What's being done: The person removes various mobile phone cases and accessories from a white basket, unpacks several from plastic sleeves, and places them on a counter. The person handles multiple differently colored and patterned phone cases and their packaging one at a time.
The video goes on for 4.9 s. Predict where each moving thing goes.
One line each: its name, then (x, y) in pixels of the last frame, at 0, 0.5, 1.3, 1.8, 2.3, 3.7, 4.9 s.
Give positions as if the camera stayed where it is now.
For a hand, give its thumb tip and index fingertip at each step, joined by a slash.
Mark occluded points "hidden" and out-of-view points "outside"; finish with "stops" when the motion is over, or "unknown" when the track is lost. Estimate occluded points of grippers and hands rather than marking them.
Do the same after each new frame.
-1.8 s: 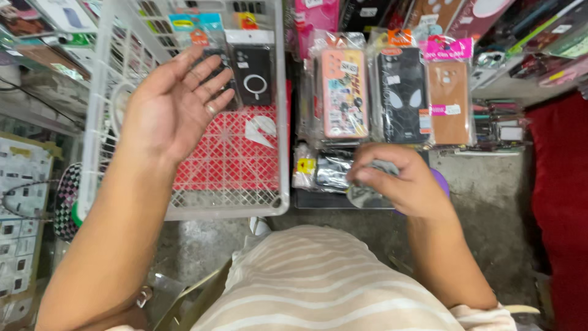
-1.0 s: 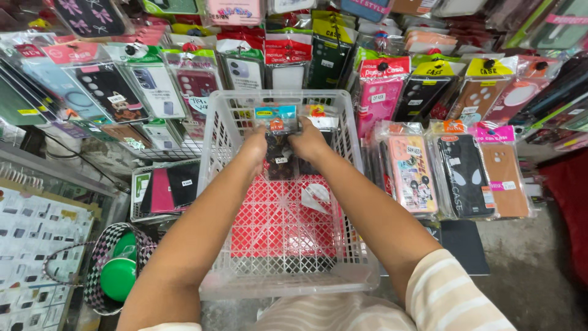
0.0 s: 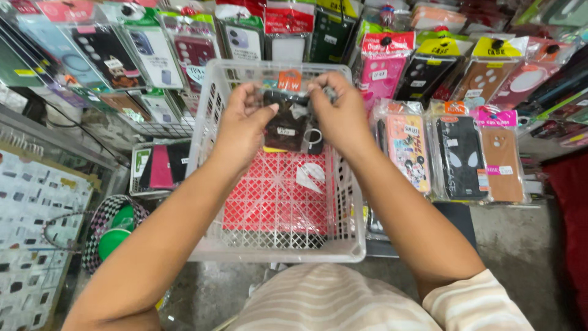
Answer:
gray cleaning cloth: (307, 107) (528, 215) (506, 277) (544, 240) (582, 235) (550, 310) (539, 319)
brown monogram phone case in plastic sleeve: (286, 121) (473, 245) (475, 312) (496, 288) (536, 296) (516, 262) (538, 281)
left hand: (277, 106)/(265, 81) (457, 252)/(469, 209) (488, 293)/(499, 274) (494, 296)/(500, 243) (518, 255)/(520, 233) (471, 206)/(495, 197) (518, 312)/(540, 273)
right hand: (312, 87)/(312, 88) (523, 186)/(517, 191) (515, 284)/(520, 259) (553, 252)/(562, 231) outside outside (552, 319)/(545, 308)

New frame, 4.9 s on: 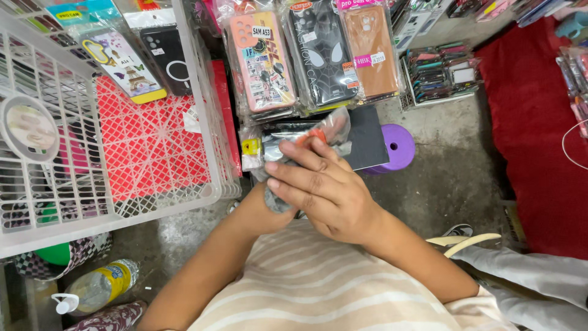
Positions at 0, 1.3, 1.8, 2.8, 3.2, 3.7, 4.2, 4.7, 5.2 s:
gray cleaning cloth: (278, 196) (289, 136) (312, 170) (356, 206) (369, 216) (344, 185) (352, 181) (363, 175) outside
brown monogram phone case in plastic sleeve: (312, 156) (305, 177) (286, 153) (295, 186) (327, 161) (297, 151) (296, 146) (284, 140) (284, 140)
left hand: (307, 192)/(315, 147) (265, 117)/(295, 103) (237, 113)/(269, 89) (239, 141)/(254, 124) (274, 172)/(263, 156) (262, 170)/(257, 167) (263, 168)/(248, 162) (252, 173)/(273, 178) (3, 13)/outside
right hand: (301, 191)/(274, 183) (302, 152)/(277, 138) (302, 224)/(281, 210) (352, 214)/(348, 193) (370, 183)/(360, 179) (339, 161)/(332, 165) (334, 154)/(335, 158) (346, 160)/(343, 165) (104, 22)/outside

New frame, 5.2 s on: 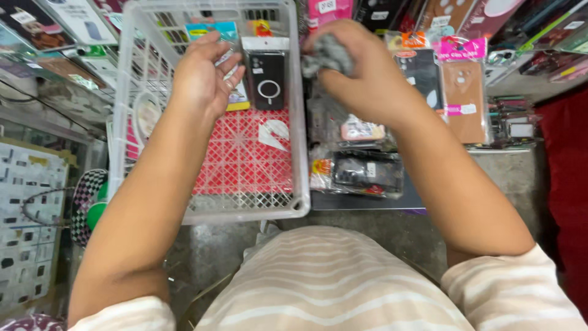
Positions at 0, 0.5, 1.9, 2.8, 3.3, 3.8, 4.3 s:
gray cleaning cloth: (326, 57) (227, 46) (256, 45) (473, 228) (498, 205) (516, 189) (466, 195)
white and yellow Eiffel Tower phone case in plastic sleeve: (228, 81) (231, 71) (244, 91) (381, 247) (382, 231) (396, 227) (397, 226)
left hand: (219, 46)/(219, 33) (205, 47)/(185, 33) (217, 79)/(209, 50) (458, 243)/(481, 203) (444, 246)/(459, 220) (473, 218)/(478, 191) (454, 172)/(466, 171)
right hand: (327, 75)/(316, 47) (219, 39)/(223, 12) (250, 54)/(241, 10) (464, 245)/(456, 227) (476, 211)/(483, 197) (532, 179)/(531, 170) (478, 210)/(471, 188)

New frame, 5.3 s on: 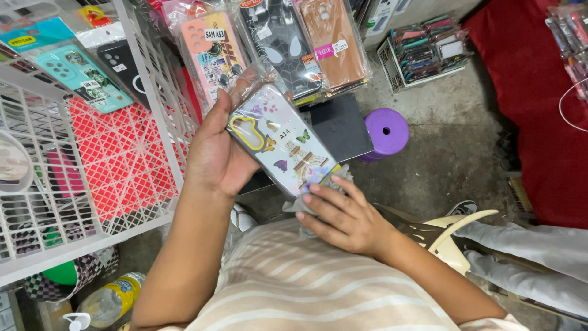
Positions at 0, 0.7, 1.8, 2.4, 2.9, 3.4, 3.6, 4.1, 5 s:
gray cleaning cloth: (312, 204) (381, 174) (309, 126) (310, 117) (329, 161) (334, 175) (369, 163) (382, 185) (332, 169)
white and yellow Eiffel Tower phone case in plastic sleeve: (283, 143) (320, 151) (310, 169) (318, 164) (309, 141) (292, 141) (295, 145) (314, 174) (286, 151)
left hand: (221, 89)/(260, 72) (285, 124)/(291, 94) (307, 157)/(312, 119) (296, 102)/(317, 86) (279, 95)/(303, 82) (247, 91)/(273, 73) (234, 90)/(257, 71) (249, 127)/(270, 108) (251, 169)/(246, 159)
right hand: (316, 222)/(301, 214) (377, 163)/(366, 144) (323, 142)/(317, 125) (326, 141)/(305, 122) (332, 199)/(310, 192) (338, 215)/(321, 211) (372, 198)/(353, 191) (353, 201)/(359, 178) (324, 157)/(322, 146)

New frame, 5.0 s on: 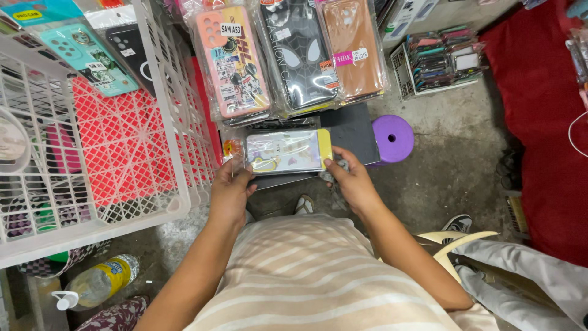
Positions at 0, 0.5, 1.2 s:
gray cleaning cloth: (333, 175) (332, 159) (329, 107)
white and yellow Eiffel Tower phone case in plastic sleeve: (288, 152) (284, 145) (236, 139)
left hand: (251, 168)/(246, 157) (255, 172)/(230, 153) outside/(52, 60)
right hand: (326, 162)/(324, 151) (320, 150)/(324, 134) (307, 109)/(307, 100)

